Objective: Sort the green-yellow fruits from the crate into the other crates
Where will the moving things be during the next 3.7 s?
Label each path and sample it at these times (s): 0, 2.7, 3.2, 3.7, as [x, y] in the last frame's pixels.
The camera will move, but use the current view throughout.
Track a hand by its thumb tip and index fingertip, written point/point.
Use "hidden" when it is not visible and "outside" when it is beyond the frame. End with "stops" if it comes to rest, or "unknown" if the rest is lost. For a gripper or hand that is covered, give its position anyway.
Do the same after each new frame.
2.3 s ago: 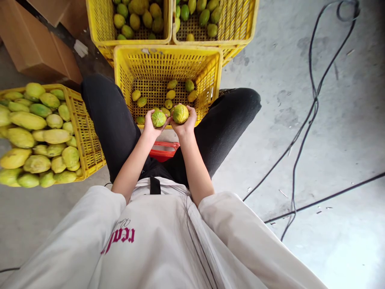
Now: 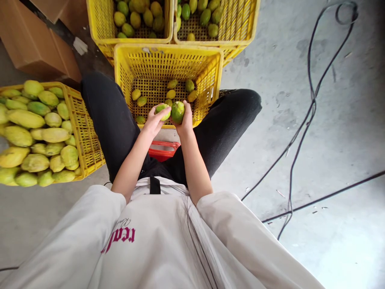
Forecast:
left hand: [163, 101]/[161, 100] [160, 99]/[163, 108] [167, 102]/[167, 107] [161, 106]/[158, 108]
right hand: [186, 97]/[179, 105] [178, 97]/[172, 106] [177, 98]/[174, 106] [179, 112]/[174, 112]

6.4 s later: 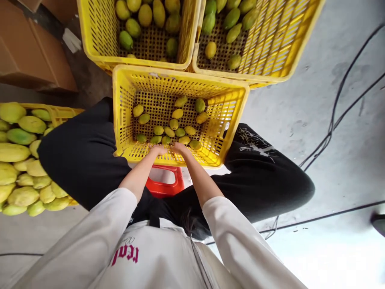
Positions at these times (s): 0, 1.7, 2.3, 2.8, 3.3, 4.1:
round green fruit: hidden hidden [182, 133] [175, 134] [160, 134] [155, 193]
oval green-yellow fruit: hidden [169, 124] [185, 124] [178, 130] [171, 136] [187, 174]
small green-yellow fruit: hidden [160, 131] [159, 122] stops
round yellow-green fruit: [159, 130] [159, 130] [155, 99] [149, 97] stops
right hand: [171, 147]/[171, 145] [166, 112]/[164, 124] [184, 114]/[179, 120] unknown

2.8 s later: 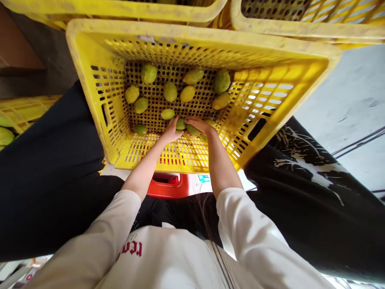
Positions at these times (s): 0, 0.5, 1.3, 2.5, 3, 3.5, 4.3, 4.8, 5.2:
round green fruit: [180, 124] [161, 129] [153, 247] [153, 239] [147, 254] [147, 238] [150, 222] [155, 224] [154, 214]
oval green-yellow fruit: [185, 120] [176, 129] [195, 210] [195, 226] [200, 234] [189, 243] [189, 231] [192, 245] [193, 223]
left hand: [181, 131]/[180, 119] [171, 120]/[165, 122] [160, 250]/[156, 220] [145, 237]/[154, 224] [132, 257]/[149, 225] [141, 227]/[154, 217] [132, 212]/[157, 197] [141, 209]/[158, 204] [140, 210]/[154, 186]

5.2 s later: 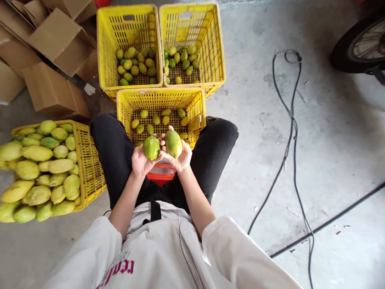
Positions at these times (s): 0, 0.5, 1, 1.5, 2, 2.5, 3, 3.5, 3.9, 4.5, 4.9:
left hand: [143, 142]/[151, 133] [139, 134]/[151, 134] [147, 138]/[156, 134] [140, 138]/[150, 131] [145, 138]/[154, 135] [142, 137]/[152, 135] [143, 138]/[150, 128] [145, 138]/[151, 133] [141, 136]/[153, 134] [147, 141]/[153, 133] [147, 139]/[152, 137]

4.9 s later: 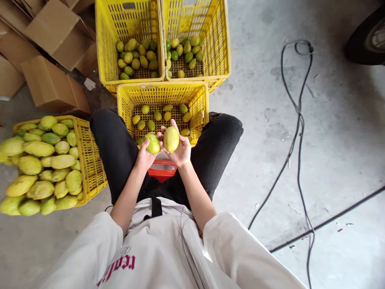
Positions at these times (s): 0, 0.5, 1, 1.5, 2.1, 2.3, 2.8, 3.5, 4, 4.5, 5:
right hand: [178, 130]/[171, 120] [180, 130]/[176, 126] [179, 129]/[173, 127] [179, 131]/[171, 125] [180, 129]/[177, 124] [177, 132]/[179, 125] [180, 133]/[176, 125] [176, 133]/[178, 126] [182, 129]/[178, 122] [179, 129]/[173, 126] [177, 133]/[175, 130]

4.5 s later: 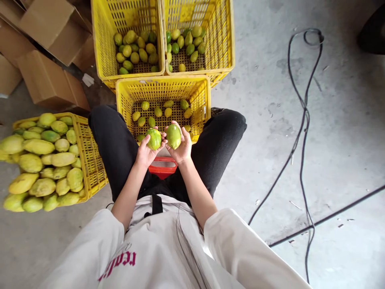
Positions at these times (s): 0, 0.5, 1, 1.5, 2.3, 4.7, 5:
oval green-yellow fruit: [173, 136] [170, 134] [193, 38] hidden hidden hidden hidden
left hand: [149, 131]/[155, 129] [143, 135]/[147, 128] [142, 137]/[141, 134] [144, 139]/[144, 138] [126, 111]/[137, 100] [147, 124]/[146, 121] [146, 125]/[146, 122]
right hand: [179, 125]/[173, 122] [177, 129]/[175, 126] [218, 69]/[222, 52] [202, 93]/[199, 72] [221, 113]/[223, 98] [169, 120]/[171, 121] [170, 114]/[169, 111]

